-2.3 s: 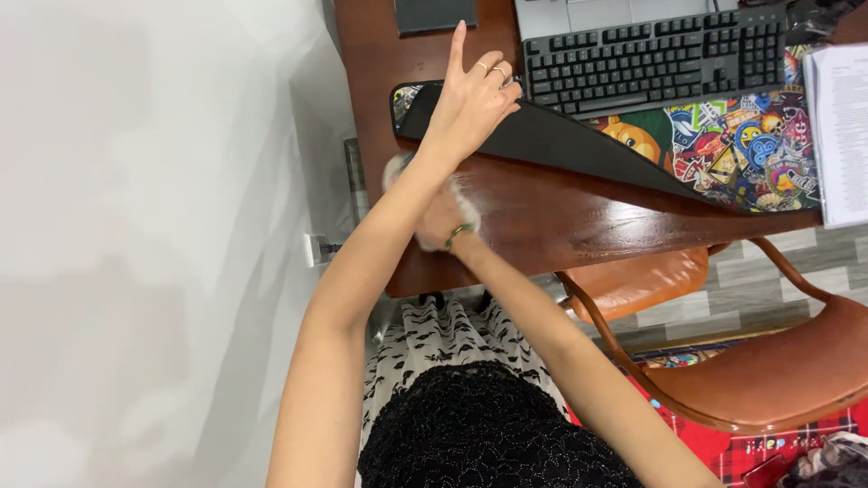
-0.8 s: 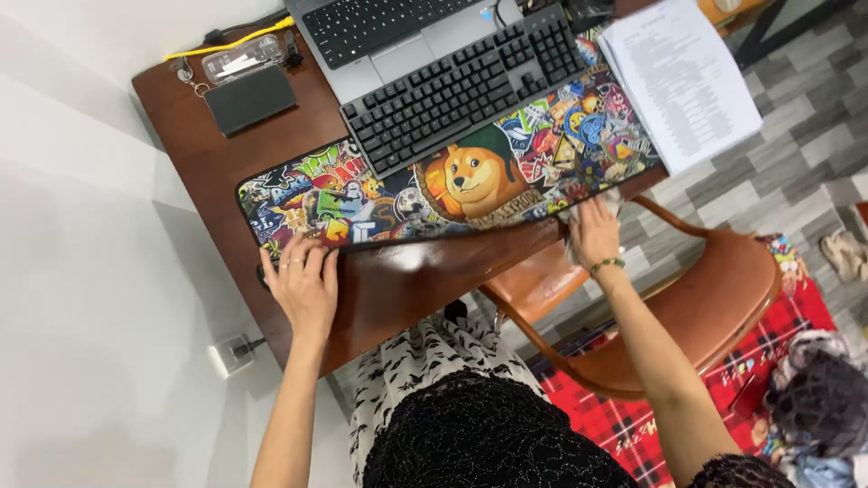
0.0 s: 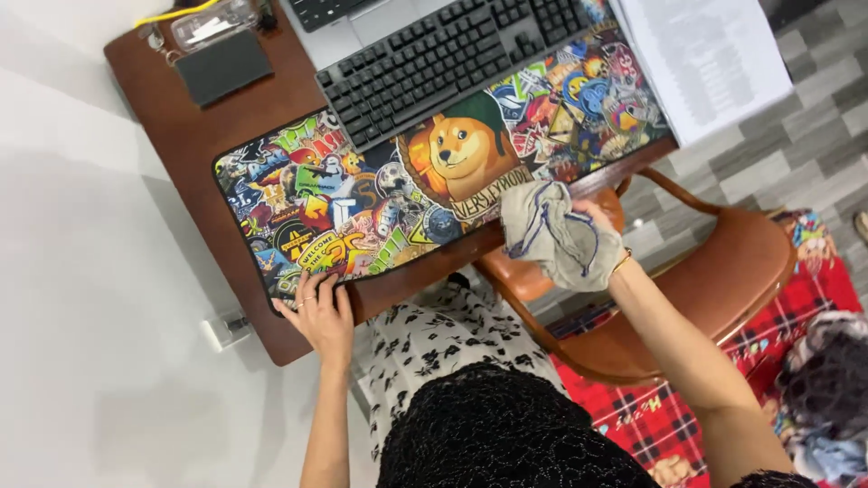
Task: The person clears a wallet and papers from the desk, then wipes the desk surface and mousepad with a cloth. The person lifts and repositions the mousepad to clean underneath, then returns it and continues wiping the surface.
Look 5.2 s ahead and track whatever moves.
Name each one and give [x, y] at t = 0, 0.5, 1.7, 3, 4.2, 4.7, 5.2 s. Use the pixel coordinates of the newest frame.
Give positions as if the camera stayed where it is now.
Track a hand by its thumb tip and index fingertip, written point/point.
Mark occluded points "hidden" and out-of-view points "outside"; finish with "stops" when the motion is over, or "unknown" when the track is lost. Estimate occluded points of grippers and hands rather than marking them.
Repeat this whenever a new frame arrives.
colorful sticker-print mousepad: [441, 183] [425, 161] [412, 173] stops
small gray cloth with blue trim: [559, 235] [558, 251] [652, 228] [675, 209] [864, 188] outside outside
left hand: [341, 285]/[338, 281] [346, 284]/[346, 279] [522, 198]/[525, 186] [586, 166]/[586, 164] [618, 131]/[612, 137] [644, 140]/[639, 137] [821, 149]/[812, 154]
right hand: [564, 254]/[554, 233] [573, 276]/[554, 268] [654, 197]/[644, 184] [678, 188]/[665, 166] outside outside outside/[867, 54]

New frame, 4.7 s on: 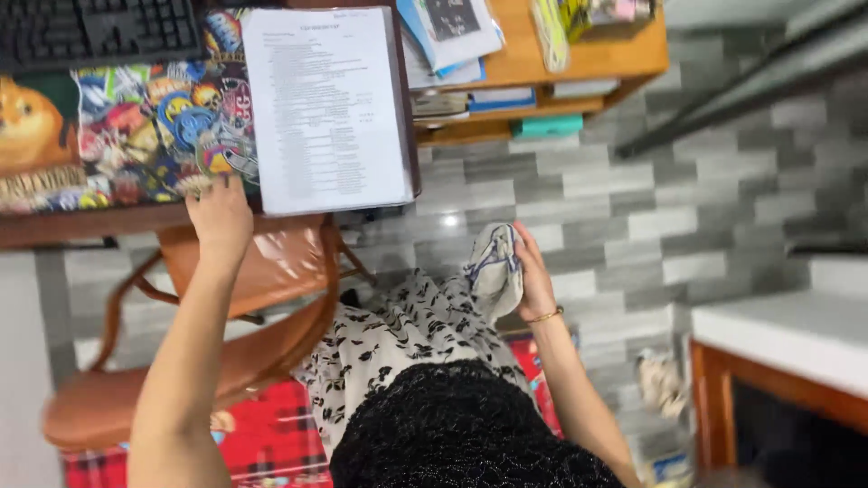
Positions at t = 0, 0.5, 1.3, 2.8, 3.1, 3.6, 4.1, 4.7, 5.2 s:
small gray cloth with blue trim: [494, 271] [520, 250] [464, 218] [491, 223] [500, 213] [492, 213] [360, 212] [138, 145] [143, 138]
larger white cloth with blue trim: hidden [357, 235] [357, 235] [418, 232] [464, 237] [439, 272] [320, 342] [123, 347] outside
left hand: [240, 192]/[237, 187] [440, 273]/[438, 274] [390, 245]/[383, 244] [406, 230]/[402, 226] [440, 238]/[427, 221] [447, 259]/[428, 238] [264, 305]/[255, 282] outside [37, 360]/outside
right hand: [519, 242]/[519, 222] [538, 214]/[530, 199] [474, 190]/[467, 177] [510, 187]/[495, 181] [521, 182]/[500, 186] [500, 188]/[481, 196] [329, 197]/[318, 200] [61, 167]/[65, 126] outside/[10, 282]

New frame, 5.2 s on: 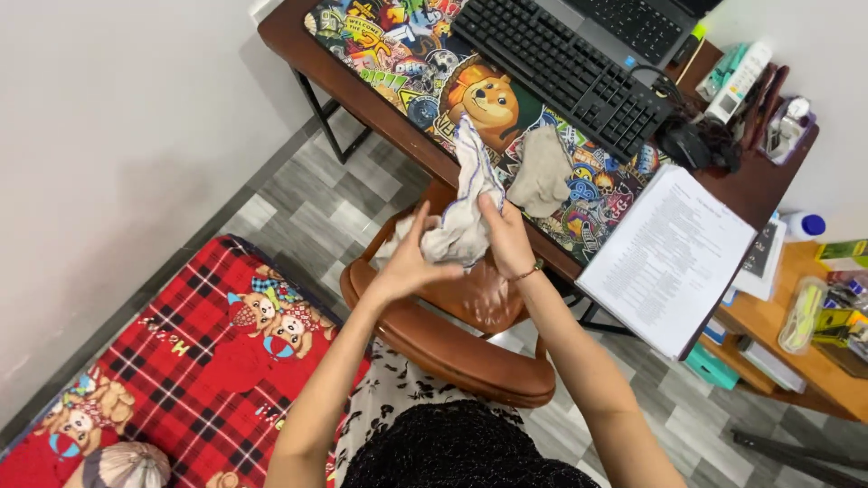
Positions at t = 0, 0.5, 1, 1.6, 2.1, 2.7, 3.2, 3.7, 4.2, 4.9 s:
larger white cloth with blue trim: [461, 217] [406, 135] [321, 153] [330, 129] [300, 109] [267, 42] [284, 10] [354, 41] [361, 50] [353, 39]
left hand: [468, 273]/[426, 199] [335, 135]/[340, 144] [296, 142]/[306, 136] [323, 207]/[317, 182] [255, 95]/[255, 102] [225, 27]/[233, 36] outside [285, 51]/[294, 51] [342, 25]/[345, 29] [348, 14]/[350, 9]
right hand: [475, 197]/[468, 208] [502, 118]/[498, 142] [348, 132]/[363, 107] [380, 102]/[387, 107] [379, 104]/[379, 120] [338, 54]/[352, 57] [401, 51]/[399, 57] [434, 122]/[438, 117] [410, 61]/[420, 78] [406, 63]/[414, 46]

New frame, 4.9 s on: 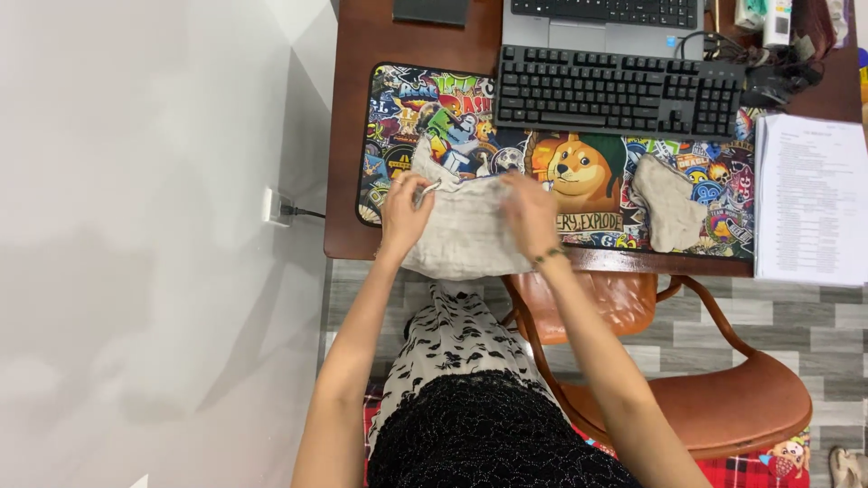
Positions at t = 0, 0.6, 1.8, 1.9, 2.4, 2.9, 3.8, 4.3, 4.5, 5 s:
larger white cloth with blue trim: [465, 221] [449, 232] [427, 275] [417, 274] [460, 203] [459, 218] [478, 245] [466, 239] [477, 222] [471, 188]
left hand: [429, 192]/[428, 187] [416, 180]/[420, 181] [417, 257]/[418, 231] [408, 244]/[419, 229] [436, 262]/[449, 260] [472, 250]/[464, 232] [425, 238]/[412, 242] [409, 225]/[385, 216] [390, 194]/[388, 205] [428, 206]/[405, 215]
right hand: [504, 196]/[506, 178] [429, 199]/[437, 188] [432, 272]/[427, 233] [454, 292]/[450, 259] [542, 223]/[535, 211] [495, 211]/[509, 210] [569, 263]/[564, 272] [511, 225]/[528, 204] [539, 183]/[552, 181] [534, 196]/[550, 195]

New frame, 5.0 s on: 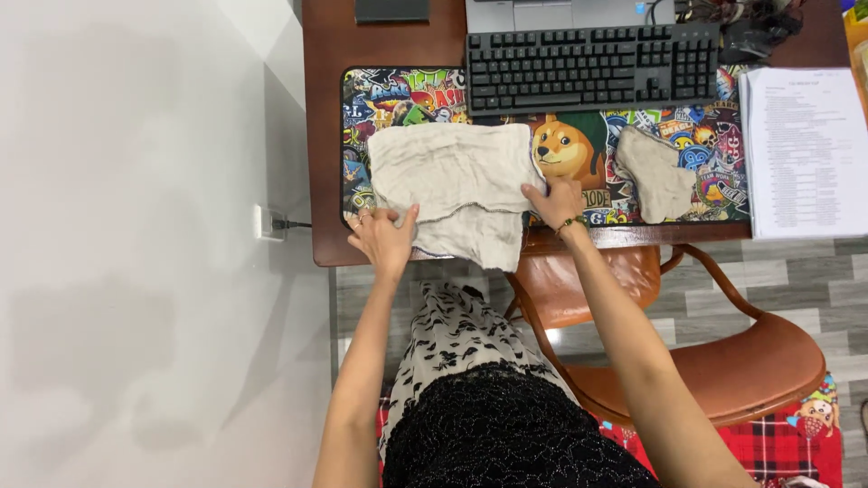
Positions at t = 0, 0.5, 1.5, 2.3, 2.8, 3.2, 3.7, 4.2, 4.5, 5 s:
colorful sticker-print mousepad: [545, 149] [545, 149] [545, 149] [545, 149] [545, 149] [545, 149] [545, 149] [536, 151] [542, 125] [542, 115]
small gray cloth with blue trim: [655, 175] [655, 175] [655, 175] [655, 175] [655, 175] [655, 175] [650, 160] [675, 155] [556, 200] [416, 206]
larger white cloth with blue trim: [457, 187] [450, 198] [455, 207] [444, 213] [403, 210] [400, 213] [405, 212] [387, 181] [397, 52] [409, 32]
left hand: [415, 210]/[393, 222] [399, 204]/[385, 205] [403, 220]/[371, 193] [416, 201]/[394, 173] [322, 248]/[307, 233] [449, 220]/[429, 185] [450, 240]/[440, 192] [426, 180]/[424, 178] [448, 54]/[457, 59] [477, 31]/[481, 25]
right hand: [522, 187]/[538, 184] [506, 231]/[512, 223] [541, 227]/[564, 215] [500, 216]/[520, 209] [394, 227]/[390, 203] [430, 262]/[427, 229] [632, 182]/[658, 148] [658, 164]/[672, 156] [560, 223]/[578, 196] [398, 226]/[412, 191]

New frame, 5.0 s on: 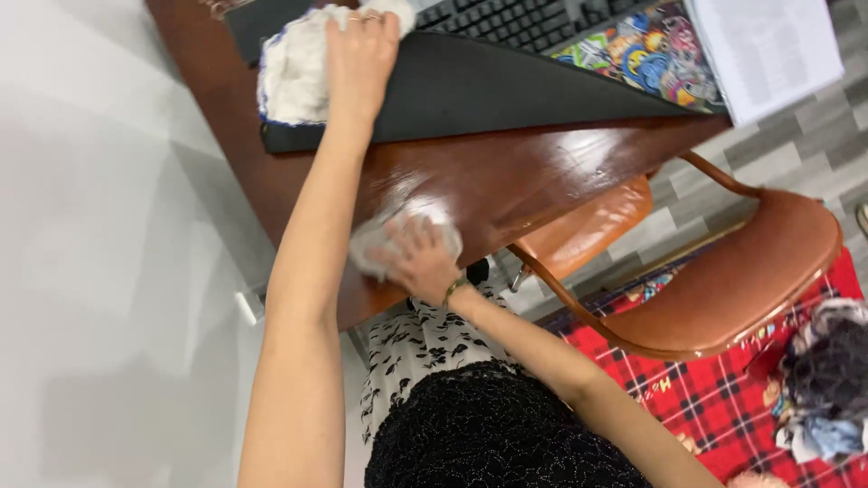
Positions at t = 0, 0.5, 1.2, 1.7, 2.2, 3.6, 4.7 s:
colorful sticker-print mousepad: [488, 88] [491, 66] [489, 73] [489, 112] [492, 68] [491, 80] [491, 80]
small gray cloth with blue trim: [404, 244] [571, 141] [427, 159] [339, 182] [344, 122] [372, 165] [423, 229]
larger white cloth with blue trim: [315, 65] [320, 5] [310, 34] [325, 61] [236, 214] [304, 258] [309, 249]
left hand: [388, 33]/[389, 24] outside [369, 2]/outside [369, 30]/[373, 18] [235, 232]/[217, 228] [313, 263]/[294, 258] [300, 264]/[294, 251]
right hand: [392, 265]/[392, 227] [542, 165]/[537, 139] [390, 184]/[407, 145] [353, 189]/[340, 160] [350, 103]/[333, 73] [365, 192]/[343, 164] [412, 254]/[389, 229]

